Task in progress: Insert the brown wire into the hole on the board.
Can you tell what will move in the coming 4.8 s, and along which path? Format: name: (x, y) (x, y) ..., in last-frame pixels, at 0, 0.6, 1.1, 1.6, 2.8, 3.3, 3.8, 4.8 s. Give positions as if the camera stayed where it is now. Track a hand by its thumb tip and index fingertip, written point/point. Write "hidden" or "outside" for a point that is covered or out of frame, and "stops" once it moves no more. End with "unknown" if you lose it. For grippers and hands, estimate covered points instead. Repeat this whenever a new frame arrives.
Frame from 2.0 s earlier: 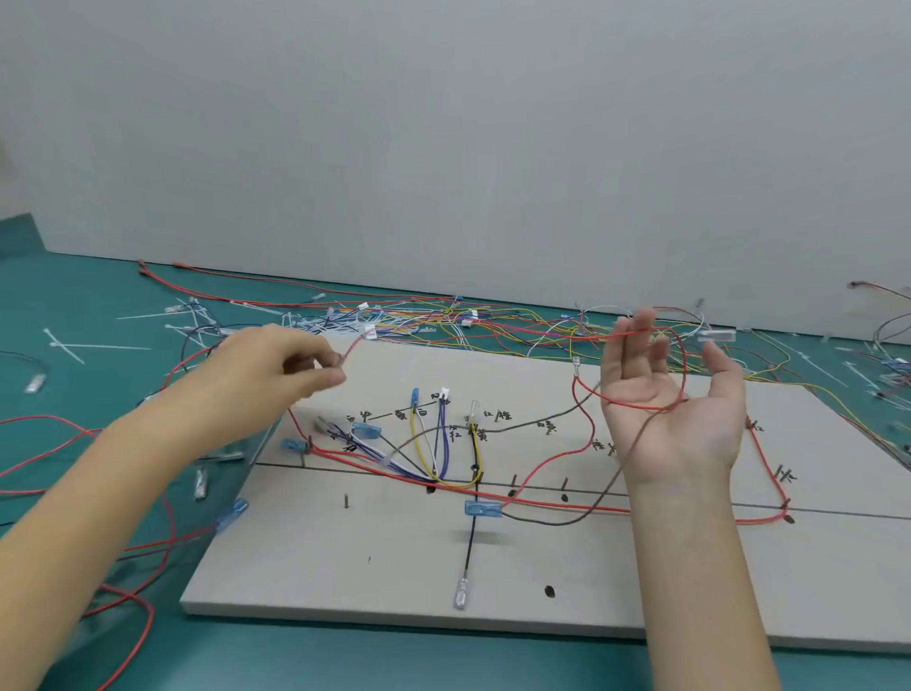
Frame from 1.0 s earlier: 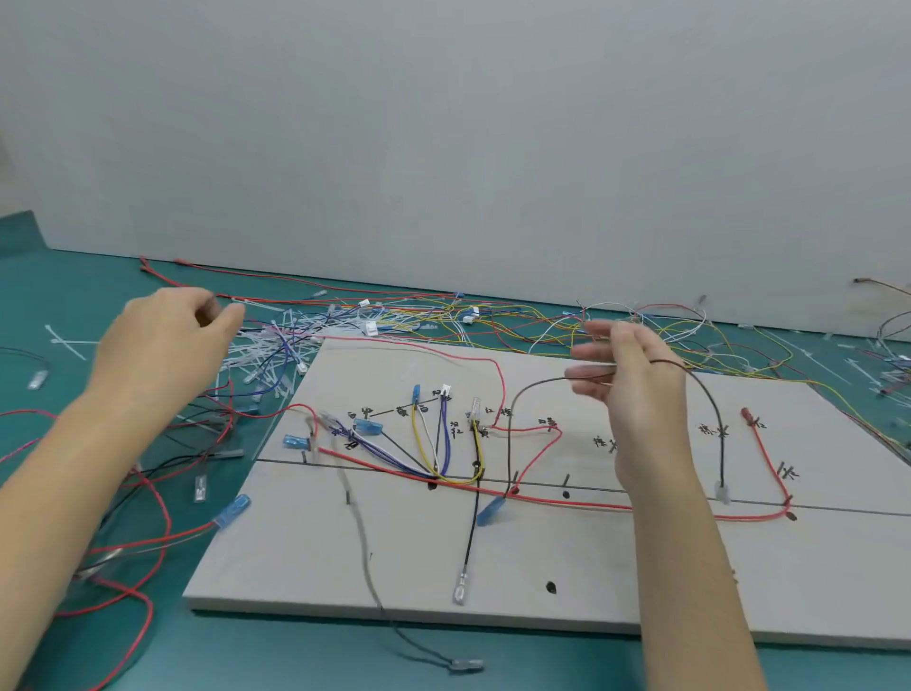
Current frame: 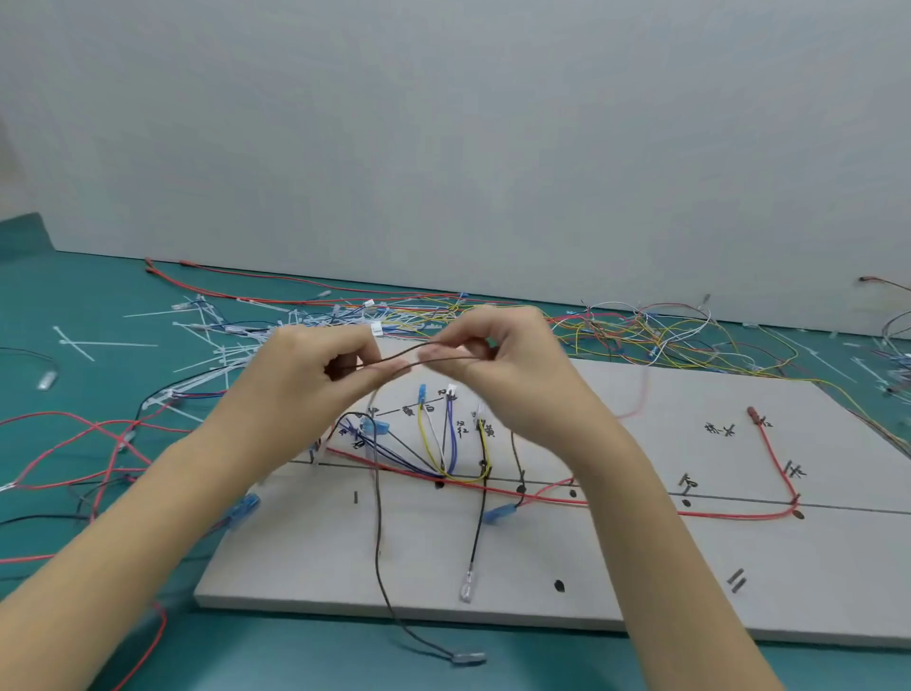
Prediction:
red and brown wire with connectors: (548, 487) (561, 336) (438, 373) (451, 379) (434, 381) (441, 382) (437, 382) (429, 392)
tangled bunch of red and dark wires: (121, 463) (194, 491) (164, 455) (161, 448) (156, 452) stops
left hand: (408, 363)/(369, 380) (388, 374)/(400, 346) (405, 387)/(398, 383) (386, 400)/(429, 347) (403, 389)/(410, 376) (410, 394)/(412, 397) (401, 383)/(414, 385) (403, 393)/(406, 398)
right hand: (414, 349)/(416, 356) (530, 334)/(512, 327) (409, 345)/(421, 384) (444, 378)/(425, 378) (414, 391)/(405, 395) (422, 378)/(409, 405) (414, 386)/(408, 398) (407, 400)/(408, 409)

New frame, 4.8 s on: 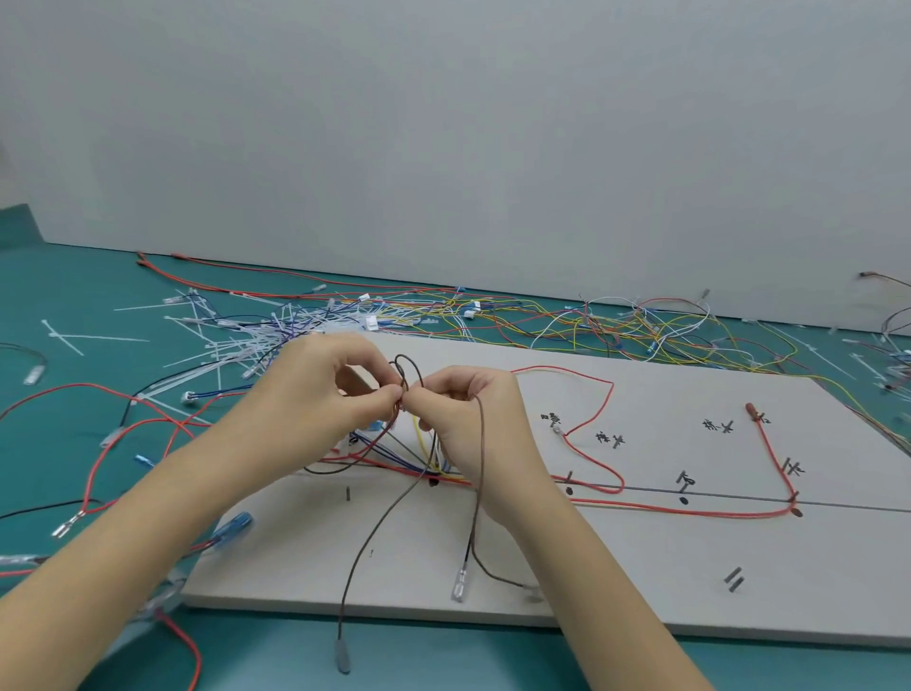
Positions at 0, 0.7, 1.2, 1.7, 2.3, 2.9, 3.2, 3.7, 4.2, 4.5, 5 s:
red and brown wire with connectors: (424, 388) (439, 386) (493, 368) (549, 353) (560, 351) (579, 356) (629, 361) (629, 346) (609, 358) (571, 372) (429, 421)
tangled bunch of red and dark wires: (142, 456) (160, 492) (172, 490) (156, 474) (125, 453) (164, 481) (155, 472) (158, 471) (110, 447) stops
left hand: (398, 388)/(400, 394) (400, 377)/(413, 376) (305, 311)/(316, 317) (214, 263)/(157, 326) (380, 420)/(380, 406) (304, 327)/(307, 359) (184, 319)/(177, 364) (181, 361)/(168, 386) (340, 345)/(343, 278) (504, 411)/(504, 431) (323, 260)/(312, 311)
right hand: (401, 396)/(402, 405) (396, 398)/(406, 414) (467, 344)/(451, 367) (514, 310)/(499, 337) (529, 314)/(525, 352) (554, 323)/(542, 353) (596, 308)/(577, 338) (628, 274)/(616, 298) (613, 296)/(612, 311) (596, 295)/(602, 318) (570, 510)/(519, 415)

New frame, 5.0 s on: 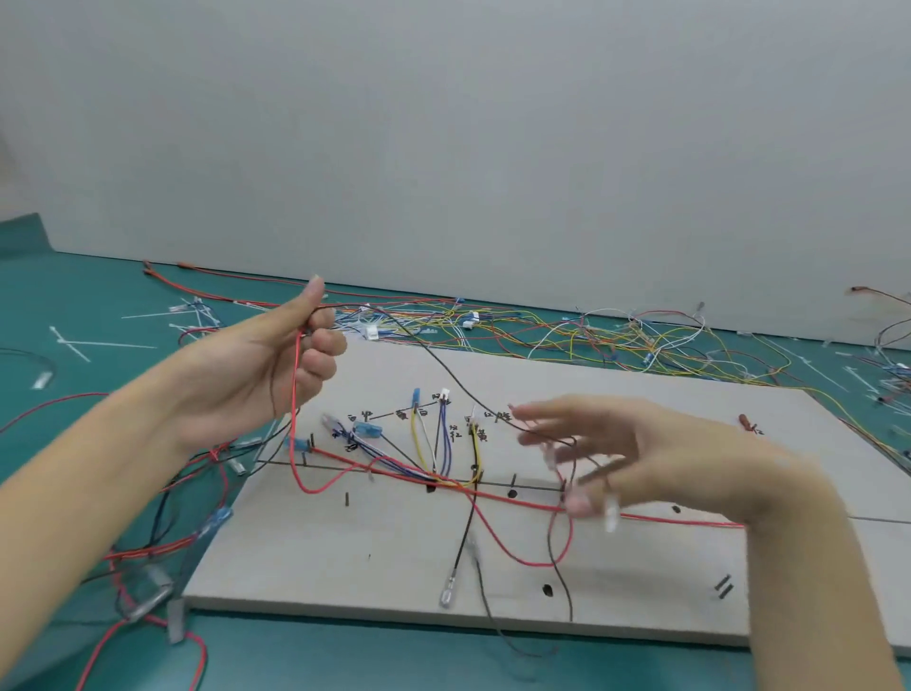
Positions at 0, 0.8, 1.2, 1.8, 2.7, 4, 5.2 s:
red and brown wire with connectors: (427, 427) (451, 494) (449, 501) (507, 514) (520, 467) (519, 467) (494, 468)
left hand: (327, 273)/(316, 320) (326, 379)/(297, 328) (338, 419)/(335, 438) (335, 489)/(355, 488) (385, 461)/(421, 454) (443, 477)/(460, 483) (466, 499)/(477, 493)
right hand: (563, 515)/(514, 423) (376, 469)/(368, 474) (448, 509)/(446, 522) (520, 511)/(523, 544) (531, 462)/(524, 470) (557, 464)/(516, 454) (497, 417)/(486, 420)

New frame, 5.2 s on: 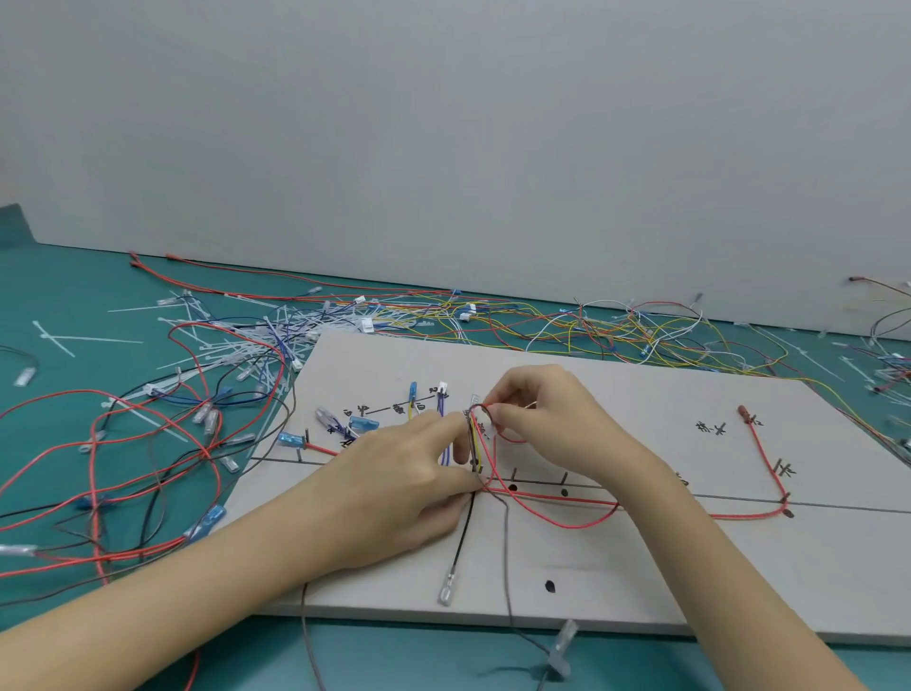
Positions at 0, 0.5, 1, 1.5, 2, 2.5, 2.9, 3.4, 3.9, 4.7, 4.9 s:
red and brown wire with connectors: (494, 463) (530, 485) (511, 476) (537, 461) (543, 454) (540, 452) (544, 448) (539, 447) (543, 448) (537, 449) (527, 441)
left hand: (466, 495)/(476, 488) (472, 492)/(484, 486) (473, 494)/(483, 489) (472, 493)/(487, 486) (472, 492)/(484, 488) (488, 501)/(476, 501) (500, 498)/(474, 498) (496, 478)/(480, 503) (490, 509)/(484, 495) (467, 476)/(474, 465) (461, 475)/(467, 471)
right hand: (496, 410)/(485, 414) (543, 476)/(512, 469) (499, 420)/(510, 432) (535, 493)/(488, 467) (563, 404)/(537, 389) (517, 548)/(471, 573) (578, 440)/(525, 418) (526, 444)/(500, 445) (561, 414)/(536, 422) (516, 440)/(537, 457) (507, 421)/(522, 433)

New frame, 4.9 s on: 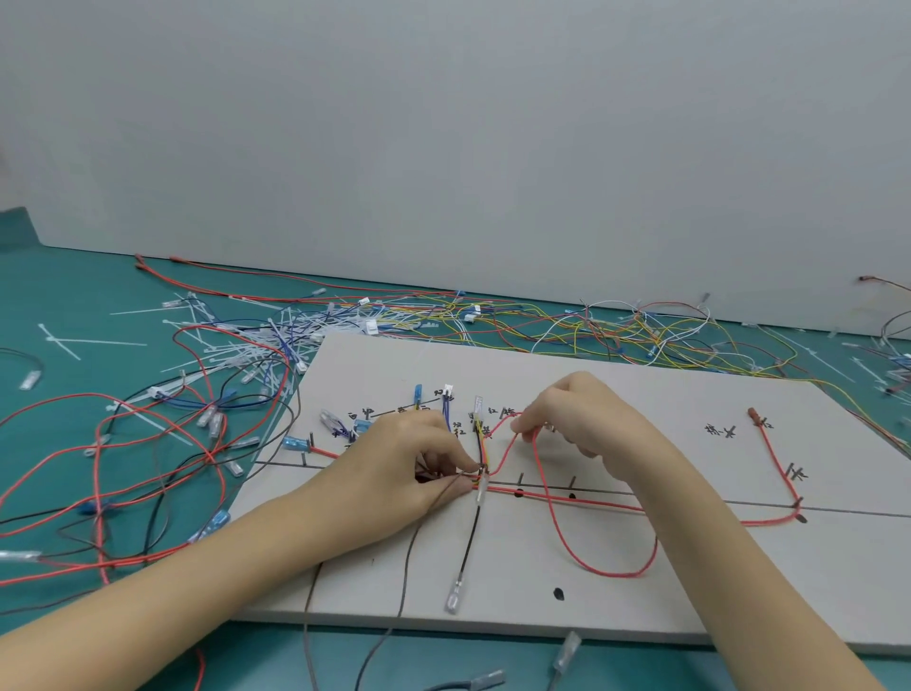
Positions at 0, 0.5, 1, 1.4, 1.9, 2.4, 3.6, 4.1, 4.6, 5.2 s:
red and brown wire with connectors: (534, 445) (512, 435) (509, 440) (499, 447) (487, 454) (486, 453) (425, 467) (436, 483) (461, 493) (494, 504)
left hand: (467, 479)/(473, 475) (463, 473)/(466, 471) (372, 452)/(383, 461) (368, 481)/(371, 492) (359, 480)/(367, 493) (361, 483)/(373, 488) (373, 496)/(369, 496) (379, 476)/(377, 493) (423, 439)/(423, 452) (490, 479)/(488, 474)
right hand: (513, 424)/(528, 437) (483, 416)/(505, 420) (482, 416)/(496, 431) (476, 405)/(492, 416) (472, 398)/(480, 413) (488, 394)/(478, 400) (482, 456)/(456, 448) (478, 487)/(459, 466) (481, 572)/(480, 508) (510, 512)/(477, 491)

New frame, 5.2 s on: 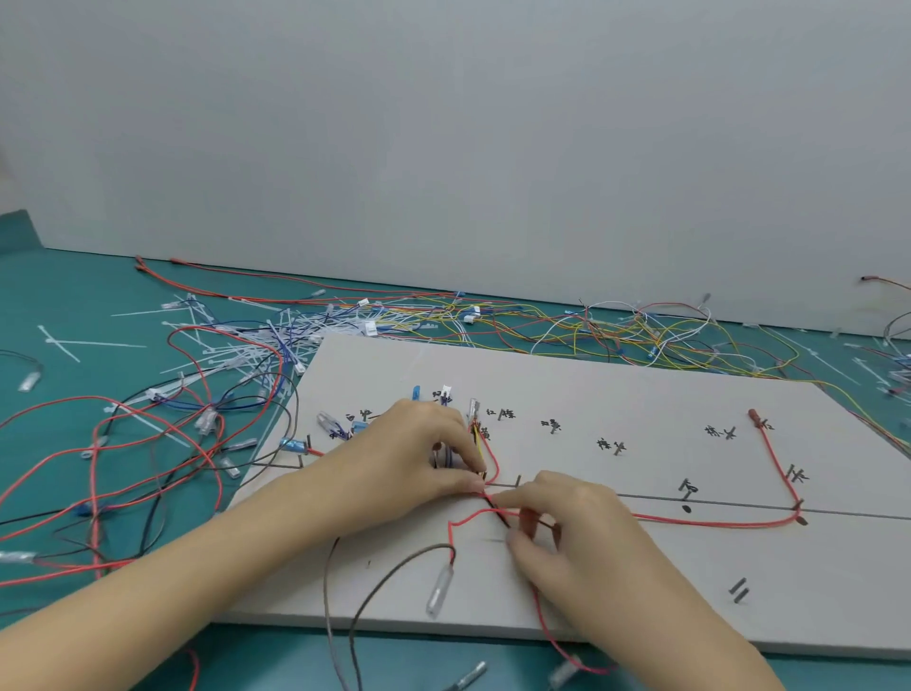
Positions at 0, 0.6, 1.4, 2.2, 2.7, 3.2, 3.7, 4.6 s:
red and brown wire with connectors: (491, 506) (590, 514) (583, 508) (579, 491) (495, 457) (500, 448) (584, 469) (597, 479)
white wiring board: (564, 496) (564, 496) (564, 496) (559, 496) (485, 472) (467, 460) stops
left hand: (487, 481)/(485, 476) (501, 477)/(491, 466) (526, 478)/(517, 474) (514, 476)/(515, 481) (431, 458)/(432, 460) (448, 458)/(475, 447) (564, 460)/(569, 465) (600, 458)/(604, 464)
right hand: (507, 515)/(474, 493) (695, 414)/(730, 452) (596, 498)/(601, 515) (595, 469)/(590, 475) (514, 431)/(509, 432) (507, 443)/(508, 454) (614, 473)/(601, 467) (721, 470)/(701, 466)

